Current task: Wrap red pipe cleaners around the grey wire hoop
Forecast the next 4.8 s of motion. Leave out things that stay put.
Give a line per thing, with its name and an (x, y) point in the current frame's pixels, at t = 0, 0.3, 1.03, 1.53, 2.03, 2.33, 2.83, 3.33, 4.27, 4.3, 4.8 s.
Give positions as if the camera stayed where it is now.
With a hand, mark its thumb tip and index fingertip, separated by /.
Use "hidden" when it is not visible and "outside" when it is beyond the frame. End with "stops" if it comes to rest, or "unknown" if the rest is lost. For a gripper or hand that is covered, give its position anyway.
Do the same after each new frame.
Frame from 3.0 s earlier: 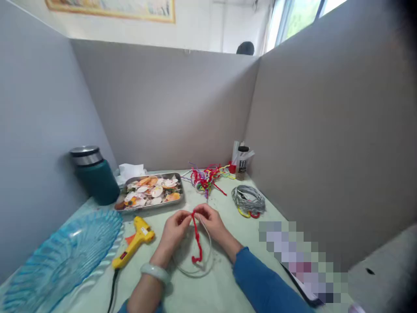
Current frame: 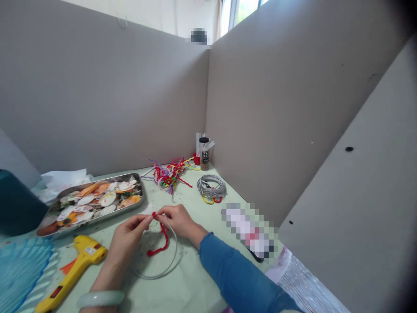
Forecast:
red pipe cleaner: (166, 237) (161, 238) (161, 201) (152, 205) (166, 200) (165, 199) (137, 197) (120, 209) (126, 200) stops
left hand: (155, 217)/(153, 219) (152, 216)/(152, 217) (158, 219)/(156, 224) (151, 217)/(152, 219) (151, 219)/(149, 216) (152, 220)/(151, 217) (154, 220)/(150, 220) (150, 221)/(148, 218) (148, 214)/(144, 225) stops
right hand: (157, 218)/(156, 219) (154, 227)/(153, 230) (162, 208)/(160, 204) (156, 215)/(156, 213) (165, 208)/(162, 212) (156, 206)/(158, 213) (144, 212)/(153, 212) (138, 214)/(140, 213) (149, 219)/(148, 215) stops

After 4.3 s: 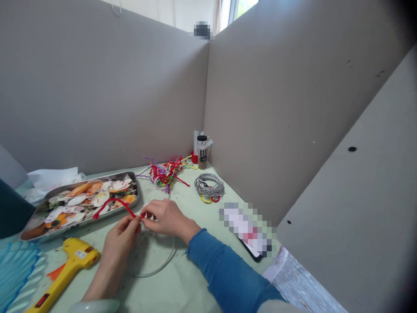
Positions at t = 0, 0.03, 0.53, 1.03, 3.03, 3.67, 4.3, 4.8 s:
red pipe cleaner: (119, 201) (119, 202) (116, 202) (119, 197) (128, 210) (132, 211) (146, 235) (160, 227)
right hand: (144, 220)/(143, 216) (144, 219)/(143, 216) (143, 220)/(144, 216) (144, 219)/(143, 216) (143, 217)/(143, 218) (142, 218)/(143, 218) (144, 222)/(144, 220) (151, 214)/(147, 212)

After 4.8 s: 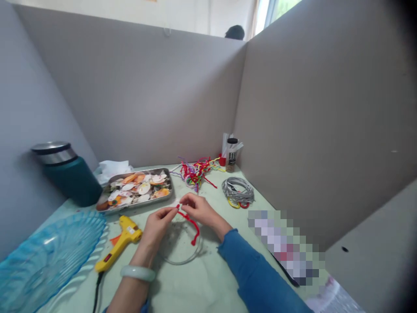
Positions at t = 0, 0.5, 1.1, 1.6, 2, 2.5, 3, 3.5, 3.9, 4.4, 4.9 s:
red pipe cleaner: (191, 222) (187, 228) (189, 232) (190, 235) (191, 230) (196, 228) (196, 228) (191, 220) (191, 224) (194, 224) (194, 227)
right hand: (184, 208)/(180, 206) (176, 215)/(181, 219) (180, 215)/(181, 216) (182, 212)/(181, 211) (182, 210)/(180, 210) (180, 206)/(178, 206) (180, 210)/(180, 210) (182, 205)/(180, 211) (180, 210)/(181, 212) (181, 211)/(179, 208) (181, 212)/(181, 213)

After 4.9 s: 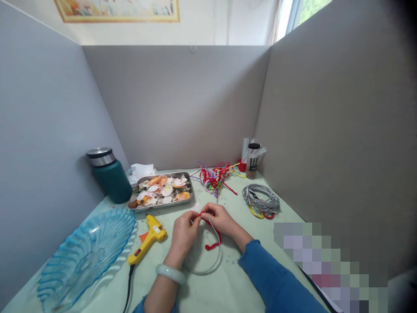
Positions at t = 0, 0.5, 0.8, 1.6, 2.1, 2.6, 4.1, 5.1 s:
grey wire hoop: (201, 245) (202, 245) (202, 244) (203, 257) (203, 253) (205, 248) (207, 242) (205, 240)
red pipe cleaner: (216, 233) (216, 231) (215, 232) (211, 223) (203, 220) (207, 212) (196, 197) (197, 198)
left hand: (199, 217)/(201, 218) (197, 216)/(200, 218) (200, 216)/(202, 217) (207, 223)/(207, 230) (204, 221)/(206, 227) (202, 218)/(204, 217) (199, 210)/(197, 213) (200, 213)/(199, 211)
right hand: (203, 216)/(203, 217) (201, 218)/(200, 216) (205, 216)/(203, 217) (208, 217)/(207, 219) (204, 218)/(204, 220) (209, 204)/(207, 205) (200, 213)/(202, 213) (201, 213)/(201, 210)

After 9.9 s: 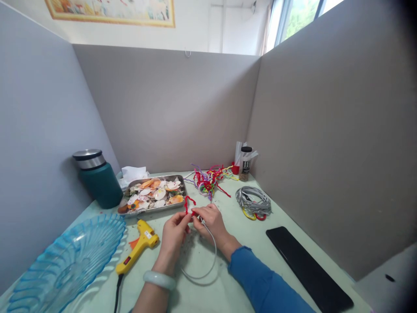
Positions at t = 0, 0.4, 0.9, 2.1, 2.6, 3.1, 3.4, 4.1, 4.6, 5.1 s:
left hand: (193, 214)/(192, 217) (192, 215)/(189, 219) (195, 216)/(193, 215) (193, 220)/(191, 218) stops

